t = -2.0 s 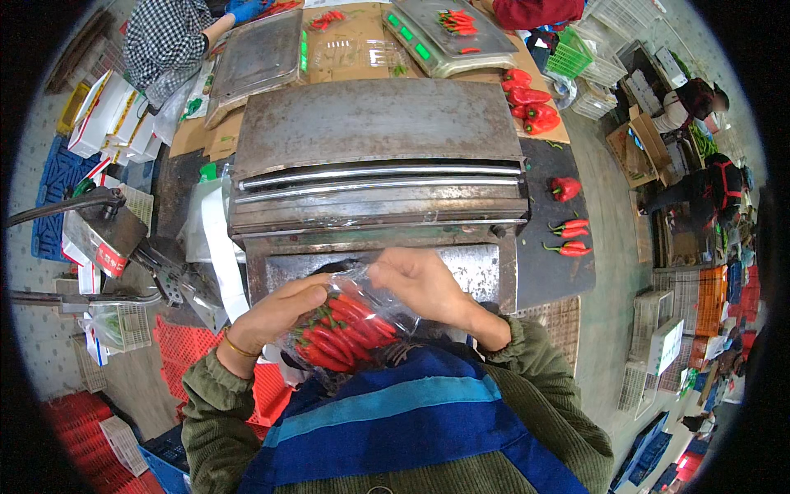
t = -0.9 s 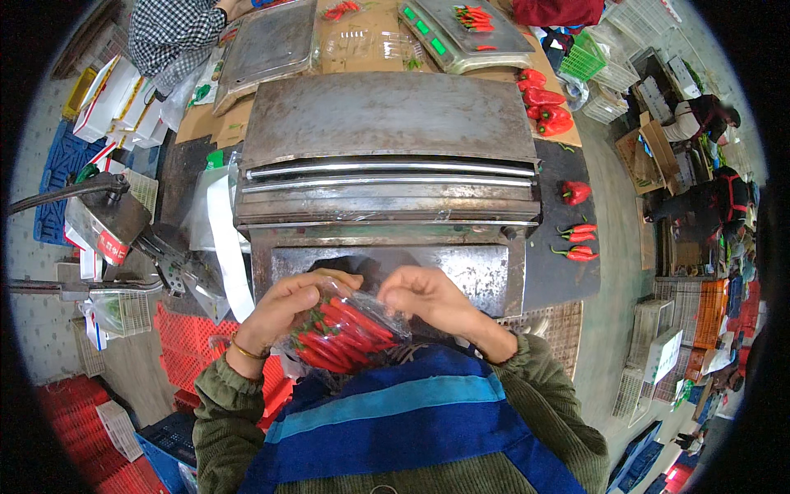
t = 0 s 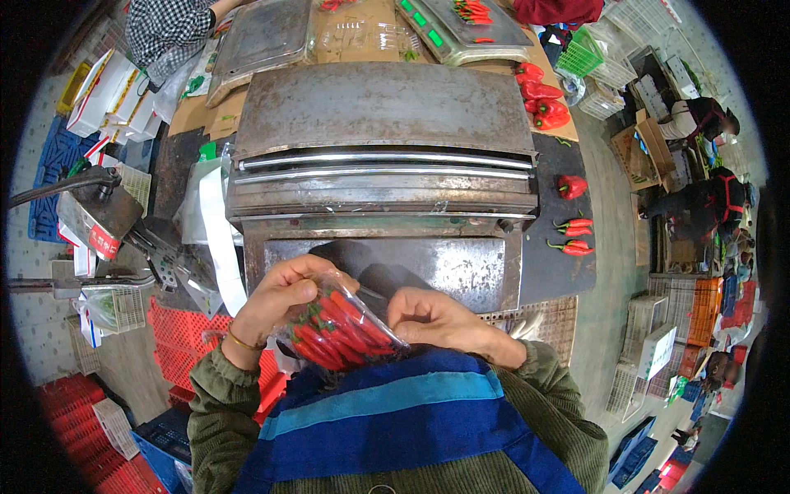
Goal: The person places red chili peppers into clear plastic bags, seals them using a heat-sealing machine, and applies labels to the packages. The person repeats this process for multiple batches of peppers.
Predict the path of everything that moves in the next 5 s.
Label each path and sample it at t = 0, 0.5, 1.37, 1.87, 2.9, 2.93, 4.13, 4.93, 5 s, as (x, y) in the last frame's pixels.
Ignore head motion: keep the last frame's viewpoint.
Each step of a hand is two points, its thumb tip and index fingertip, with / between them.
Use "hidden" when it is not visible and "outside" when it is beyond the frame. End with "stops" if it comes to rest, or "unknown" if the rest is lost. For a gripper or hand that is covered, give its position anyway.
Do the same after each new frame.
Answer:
plastic-wrapped pack of red chili peppers: (338, 329) (337, 329) (343, 219) (315, 198) (325, 214) (324, 214) (329, 211) (328, 217) (317, 210)
left hand: (316, 285)/(340, 277) (325, 280)/(345, 276) (250, 222)/(257, 205) (322, 236)/(317, 207) (273, 211)/(300, 181) (266, 208)/(301, 182) (239, 206)/(272, 192) (268, 275)/(281, 222) (222, 250)/(239, 191)
right hand: (392, 330)/(395, 335) (383, 345)/(400, 350) (400, 187)/(405, 225) (383, 163)/(365, 206) (384, 188)/(383, 184) (384, 191)/(384, 185) (397, 207)/(386, 149) (381, 233)/(374, 218) (385, 248)/(380, 234)

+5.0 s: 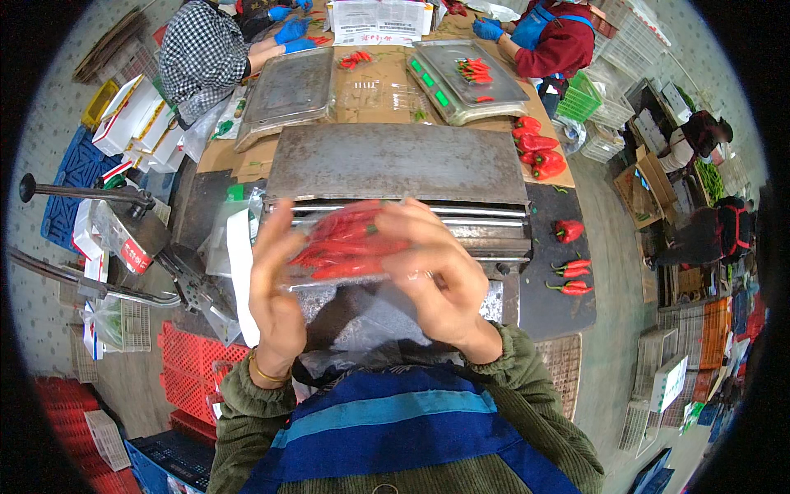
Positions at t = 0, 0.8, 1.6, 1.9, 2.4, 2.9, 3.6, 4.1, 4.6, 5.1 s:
plastic-wrapped pack of red chili peppers: (347, 245) (319, 354) (338, 358) (339, 360) (340, 358) (339, 358) stops
left hand: (268, 269)/(284, 225) (301, 302)/(330, 320) (334, 314)/(357, 338) (336, 314)/(355, 338) (337, 312)/(358, 333) (334, 311)/(358, 333) (333, 313)/(357, 330) (333, 313)/(355, 332) (327, 311)/(352, 332) (326, 308)/(354, 333)
right hand: (397, 276)/(393, 264) (392, 356)/(394, 339) (389, 314)/(393, 319) (407, 294)/(408, 308) (390, 321)/(396, 327) (382, 334)/(389, 340) (424, 273)/(414, 278) (386, 290)/(387, 294) (396, 328)/(378, 309) (402, 341)/(382, 323)

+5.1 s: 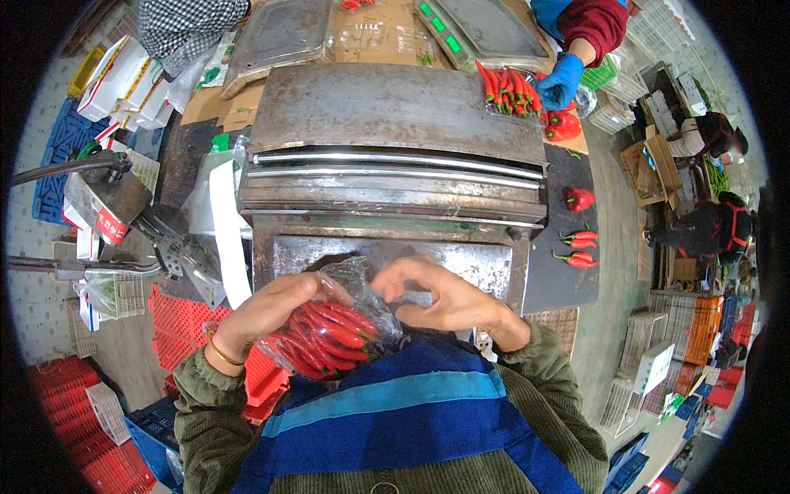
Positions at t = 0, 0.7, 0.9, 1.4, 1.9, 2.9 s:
left hand: (315, 276)/(346, 302) (308, 278)/(339, 301) (309, 279)/(341, 300) (309, 282)/(341, 298) (310, 285)/(342, 302) (296, 298)/(319, 285)
right hand: (401, 311)/(379, 292) (420, 284)/(417, 281) (380, 284)/(380, 279) (380, 239)/(372, 235) (349, 253)/(356, 264) (372, 291)/(377, 302)

